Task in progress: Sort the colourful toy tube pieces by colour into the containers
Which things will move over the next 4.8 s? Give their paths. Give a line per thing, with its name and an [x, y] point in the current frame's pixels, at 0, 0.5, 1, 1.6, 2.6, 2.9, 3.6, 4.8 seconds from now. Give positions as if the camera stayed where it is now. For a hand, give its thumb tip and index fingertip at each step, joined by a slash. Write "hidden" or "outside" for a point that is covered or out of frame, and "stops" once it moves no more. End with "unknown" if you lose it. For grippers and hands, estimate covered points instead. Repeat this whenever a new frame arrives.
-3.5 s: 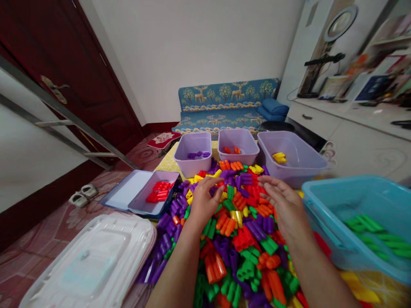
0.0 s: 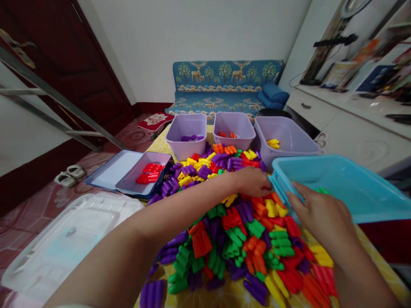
turquoise plastic bin: [337, 188] [334, 187] [325, 184] stops
pile of colourful tube pieces: [234, 222] [231, 223] [230, 220] [220, 212] [224, 209] [224, 212] [218, 211] [218, 211]
yellow tube piece: hidden hidden hidden hidden hidden [274, 209] [274, 209] [247, 214]
left hand: [269, 193]/[268, 193] [259, 209]/[264, 201] [205, 245]/[213, 222] [224, 273]/[221, 228] [195, 251]/[190, 219] [215, 236]/[205, 201] [220, 229]/[205, 191] [210, 199]/[209, 178]
right hand: [290, 192]/[288, 185] [286, 191]/[290, 181] [336, 284]/[332, 256] [255, 262]/[263, 234] unknown

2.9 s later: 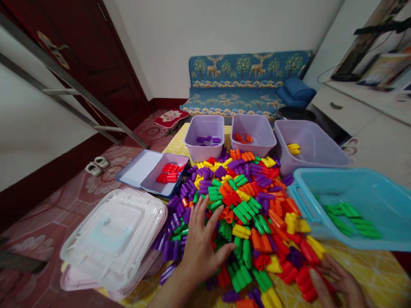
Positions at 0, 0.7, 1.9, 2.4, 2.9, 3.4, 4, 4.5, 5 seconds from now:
yellow tube piece: [296, 224] [296, 224] [265, 227] [251, 191] [302, 148] hidden hidden hidden hidden
purple tube piece: hidden hidden hidden hidden hidden hidden [249, 194] [241, 195] [233, 191]
left hand: [231, 243]/[223, 209] [237, 237]/[223, 200] [227, 206]/[227, 186] [226, 202]/[227, 188] [223, 200]/[225, 187] [223, 200]/[225, 188] [223, 200]/[226, 191] [226, 200]/[227, 194] [230, 197]/[236, 185]
right hand: [311, 270]/[322, 253] [239, 211]/[242, 191] [266, 230]/[266, 216] [251, 193]/[247, 181] [305, 157]/[301, 155] [249, 189]/[252, 173] [246, 196]/[248, 191] [248, 198]/[247, 190] [251, 195]/[247, 187]

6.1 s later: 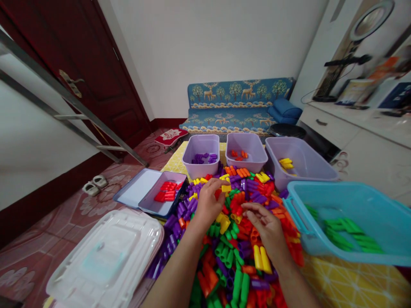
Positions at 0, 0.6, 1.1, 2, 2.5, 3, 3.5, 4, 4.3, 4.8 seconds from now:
yellow tube piece: [226, 187] [248, 210] [273, 186] hidden hidden hidden hidden hidden hidden hidden
red tube piece: [238, 200] [238, 200] [238, 200] [241, 202] [195, 187] hidden hidden hidden hidden hidden
orange tube piece: hidden hidden hidden hidden hidden hidden hidden [239, 200] [241, 205] [255, 213]
left hand: [222, 193]/[232, 183] [235, 208]/[239, 207] [228, 233]/[231, 215] [230, 212]/[231, 201] [197, 190]/[193, 183] [205, 194]/[205, 185] [221, 211]/[231, 200] [221, 214]/[223, 201] [217, 217]/[225, 205] [217, 216]/[225, 206]
right hand: [247, 211]/[244, 207] [247, 213]/[245, 203] [272, 192]/[272, 182] [243, 205]/[244, 199] [242, 207]/[240, 200] [243, 208]/[240, 204] [233, 220]/[229, 210] [246, 206]/[238, 190] [241, 207]/[235, 201] [248, 212]/[244, 209]

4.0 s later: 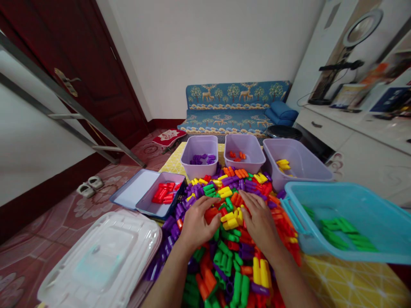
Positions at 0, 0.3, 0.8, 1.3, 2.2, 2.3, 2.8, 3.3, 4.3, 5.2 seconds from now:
orange tube piece: [237, 200] [239, 205] [254, 214] [233, 157] hidden hidden hidden hidden hidden hidden
yellow tube piece: [229, 221] [229, 221] [229, 221] [229, 221] [232, 219] [231, 216] [239, 215] [295, 174] hidden hidden
green tube piece: hidden hidden hidden hidden hidden hidden [230, 204] [230, 204] [228, 207] [323, 208]
left hand: [220, 215]/[222, 201] [216, 218]/[224, 206] [216, 217]/[224, 207] [211, 204]/[216, 193] [224, 213]/[224, 207] [232, 223]/[231, 208] [224, 214]/[230, 211] [223, 214]/[229, 211] [216, 208]/[217, 197] [220, 209]/[217, 197]
right hand: [244, 207]/[237, 191] [239, 208]/[234, 201] [246, 212]/[243, 209] [230, 220]/[229, 210] [238, 212]/[234, 210] [235, 216]/[232, 210] [245, 218]/[240, 212] [261, 197]/[261, 189] [229, 214]/[227, 206] [334, 200]/[316, 195]

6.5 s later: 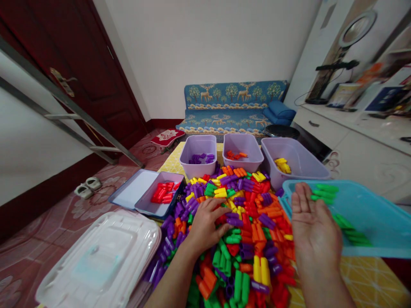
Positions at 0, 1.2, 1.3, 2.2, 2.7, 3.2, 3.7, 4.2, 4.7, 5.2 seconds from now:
purple tube piece: hidden [232, 211] [232, 211] [233, 212] [236, 208] [221, 201] [196, 156] hidden hidden hidden
green tube piece: hidden hidden hidden hidden hidden hidden hidden [215, 193] [235, 210] hidden
left hand: [234, 226]/[233, 211] [207, 198]/[205, 185] [203, 197]/[198, 181] [212, 186]/[208, 174] [228, 202]/[231, 194] [225, 203]/[226, 192] [201, 163]/[183, 144] [214, 196]/[220, 187] [236, 207]/[235, 206] [229, 208]/[237, 195]
right hand: [316, 197]/[316, 198] [233, 217]/[231, 204] [233, 217]/[232, 205] [236, 213]/[231, 203] [239, 210]/[236, 201] [236, 210]/[234, 205] [235, 212]/[233, 209] [235, 212]/[232, 208] [236, 214]/[236, 208] [273, 197]/[266, 190]

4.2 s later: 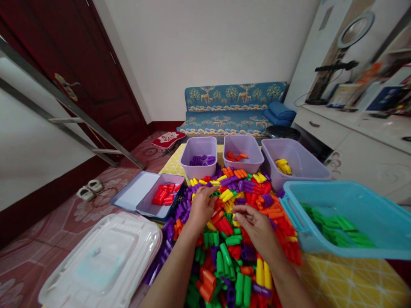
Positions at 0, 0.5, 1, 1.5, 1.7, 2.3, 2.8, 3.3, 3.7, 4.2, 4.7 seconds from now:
green tube piece: [215, 194] [236, 212] hidden hidden hidden hidden hidden hidden hidden hidden hidden
yellow tube piece: hidden hidden [234, 205] [237, 209] [239, 217] [288, 172] hidden hidden hidden hidden hidden
yellow tube piece: hidden hidden hidden hidden hidden [231, 207] [231, 207] [231, 209] [233, 211] [242, 211] hidden
left hand: [214, 198]/[220, 188] [237, 208]/[236, 207] [229, 209]/[237, 196] [227, 204]/[233, 198] [227, 208]/[229, 196] [227, 208]/[229, 207] [225, 205]/[227, 207] [225, 207]/[231, 206] [225, 206]/[233, 210] [230, 209]/[235, 209] [231, 214]/[236, 210]
right hand: [236, 213]/[233, 210] [237, 216]/[237, 209] [273, 198]/[267, 191] [239, 212]/[237, 207] [240, 217]/[239, 215] [248, 201]/[248, 195] [238, 206]/[237, 192] [236, 215]/[229, 196] [236, 213]/[234, 202] [245, 211]/[242, 204] [244, 209]/[244, 201]

